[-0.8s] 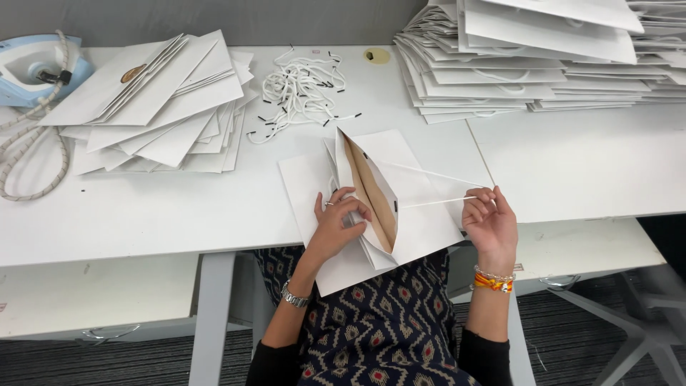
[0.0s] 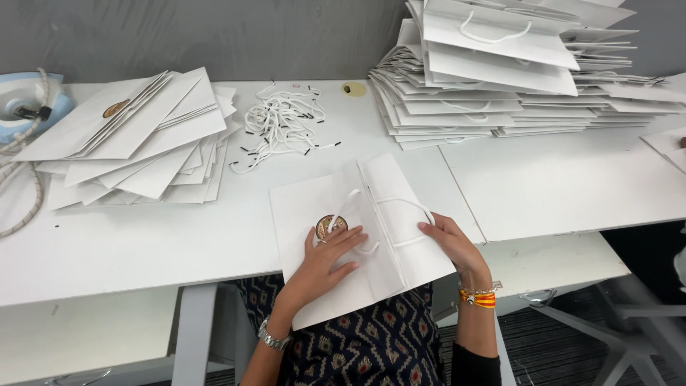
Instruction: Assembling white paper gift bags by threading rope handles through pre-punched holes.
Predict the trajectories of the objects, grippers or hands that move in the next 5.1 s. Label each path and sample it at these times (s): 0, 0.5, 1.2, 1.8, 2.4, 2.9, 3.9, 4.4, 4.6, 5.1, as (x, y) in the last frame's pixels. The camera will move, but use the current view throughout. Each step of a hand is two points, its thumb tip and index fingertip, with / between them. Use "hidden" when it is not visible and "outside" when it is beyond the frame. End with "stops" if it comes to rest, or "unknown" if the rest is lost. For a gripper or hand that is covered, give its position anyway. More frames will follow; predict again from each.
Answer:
white paper gift bag with round logo: (359, 236) (538, 20) (449, 22) (449, 22) (449, 22) (514, 88) (515, 83) (515, 84) (513, 84) (511, 88)
stack of white paper bags with handles: (498, 51) (498, 51) (498, 51) (498, 51) (498, 51) (497, 163) stops
left hand: (359, 263)/(364, 235) (311, 219)/(311, 203) (309, 218)/(313, 211) (262, 206)/(267, 197) (114, 144)/(98, 135) (119, 122)/(108, 104) (165, 111)/(160, 96) (169, 111)/(164, 96) (172, 112)/(169, 98) (322, 137)/(317, 122)
right hand: (421, 223)/(415, 224) (535, 34)/(540, 25) (389, 57)/(387, 79) (300, 114)/(303, 118) (406, 65)/(460, 34) (422, 106)/(471, 75) (423, 103)/(469, 72) (425, 103)/(470, 71) (423, 103)/(468, 72) (426, 112)/(467, 74)

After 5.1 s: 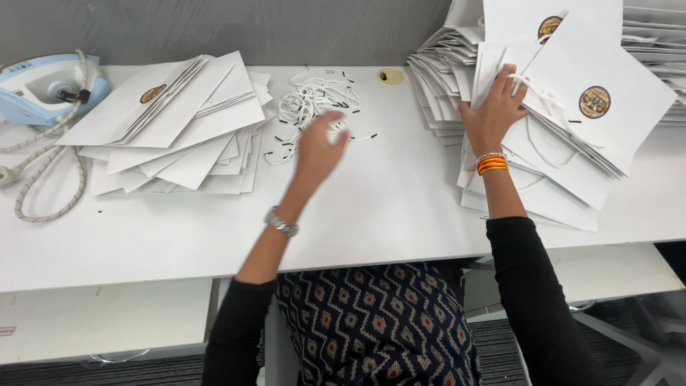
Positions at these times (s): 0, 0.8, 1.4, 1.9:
white paper gift bag with round logo: (592, 100) (572, 71) (565, 39) (555, 36)
stack of white paper bags with handles: (543, 172) (543, 157) (561, 148) (585, 107)
left hand: (349, 135)/(343, 118) (483, 185)/(455, 180) (491, 175)/(482, 172) (510, 127)/(491, 129)
right hand: (461, 106)/(512, 65) (435, 99)/(473, 53) (444, 77)/(469, 33) (465, 56)/(474, 25)

